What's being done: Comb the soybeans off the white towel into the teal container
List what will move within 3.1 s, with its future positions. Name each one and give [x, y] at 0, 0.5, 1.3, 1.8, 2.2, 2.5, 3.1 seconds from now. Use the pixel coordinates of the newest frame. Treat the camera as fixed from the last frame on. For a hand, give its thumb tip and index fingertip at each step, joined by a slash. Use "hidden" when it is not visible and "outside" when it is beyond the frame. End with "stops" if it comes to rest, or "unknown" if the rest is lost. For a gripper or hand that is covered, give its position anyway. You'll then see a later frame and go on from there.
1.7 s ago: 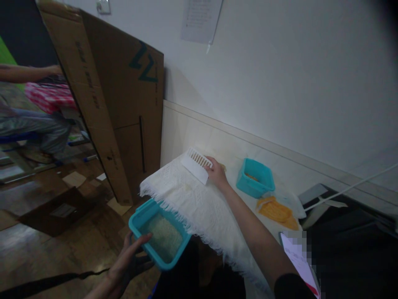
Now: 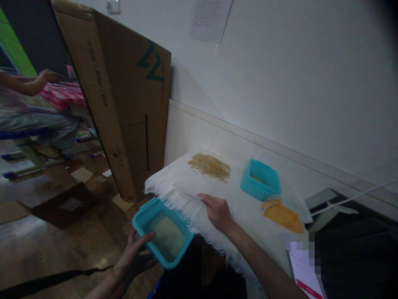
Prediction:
white slotted plastic comb: [188, 194] [193, 194] [217, 200] [204, 220] [204, 199] [198, 212] [187, 212]
right hand: [206, 202]/[195, 198] [211, 203]/[200, 196] [227, 201]/[229, 192] [218, 216]/[218, 206] [215, 199]/[217, 190] [211, 209]/[211, 199] [202, 210]/[202, 200]

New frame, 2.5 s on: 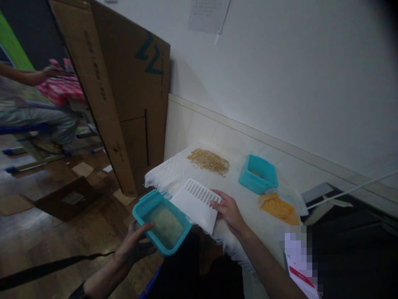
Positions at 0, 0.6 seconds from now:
white slotted plastic comb: [196, 203] [186, 203]
right hand: [208, 200]/[209, 191] [200, 201]/[200, 192]

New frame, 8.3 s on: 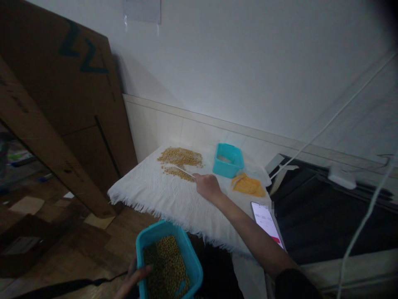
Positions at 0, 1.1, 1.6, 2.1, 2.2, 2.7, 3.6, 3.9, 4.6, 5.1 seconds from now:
white slotted plastic comb: [182, 170] [187, 176] [184, 175] [182, 185] [189, 183] [205, 189] [208, 200] [210, 203] [209, 205] [203, 203]
teal container with beans: hidden hidden hidden [162, 259] [162, 257] [158, 252] [154, 255] [157, 254] [157, 252] [157, 250]
right hand: [198, 179]/[194, 177] [197, 185]/[195, 185] [194, 180]/[191, 179] [190, 180]/[189, 177] [195, 176]/[196, 175] [223, 202]/[218, 196] [219, 210]/[214, 204] [221, 206]/[222, 201] [218, 200]/[221, 197] [213, 198]/[215, 196]

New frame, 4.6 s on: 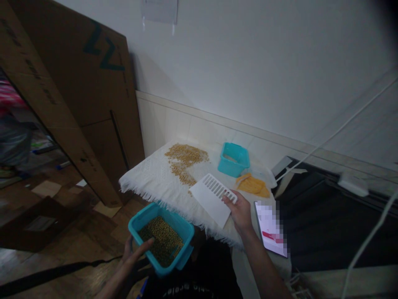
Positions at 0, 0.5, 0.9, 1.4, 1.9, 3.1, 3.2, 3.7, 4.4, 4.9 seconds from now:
white slotted plastic comb: [213, 199] [207, 197] [200, 200] [219, 186] [213, 191] [211, 196] [210, 197] [203, 194] [212, 190] [210, 190]
right hand: [222, 195]/[224, 193] [217, 192]/[219, 191] [210, 194]/[211, 193] [228, 186]/[230, 184] [223, 190]/[224, 187] [221, 194]/[223, 191] [220, 193]/[222, 190] [213, 189]/[216, 186] [222, 186]/[224, 184] [219, 186]/[221, 184]

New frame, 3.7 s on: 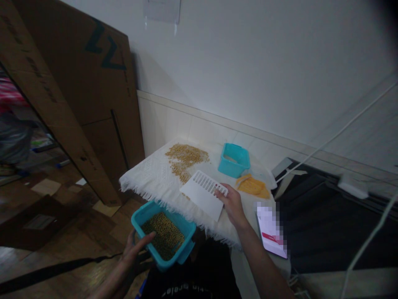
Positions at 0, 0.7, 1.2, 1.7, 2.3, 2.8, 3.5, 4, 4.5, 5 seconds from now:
white slotted plastic comb: [203, 194] [213, 190] [210, 191] [203, 190] [196, 199] [208, 185] [205, 190] [199, 189] [202, 186] [205, 181]
right hand: [214, 189]/[216, 187] [222, 186]/[225, 185] [220, 187]/[222, 185] [213, 186]/[215, 183] [207, 191]/[208, 189] [217, 182]/[220, 179] [215, 185]/[217, 183] [209, 185]/[211, 182] [211, 182]/[214, 179] [213, 177]/[215, 175]

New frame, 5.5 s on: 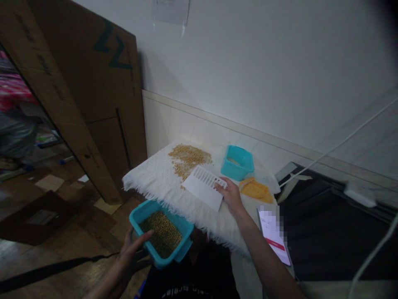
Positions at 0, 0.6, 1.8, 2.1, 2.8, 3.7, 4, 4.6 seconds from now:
white slotted plastic comb: [204, 187] [197, 189] [201, 180] [201, 180] [201, 185] [194, 190] [188, 197] [193, 184]
right hand: [213, 183]/[216, 180] [205, 184]/[209, 182] [208, 175]/[211, 174] [209, 176]/[212, 174] [210, 181]/[212, 179] [203, 185]/[205, 183] [199, 189]/[201, 187] [201, 179]/[204, 176]

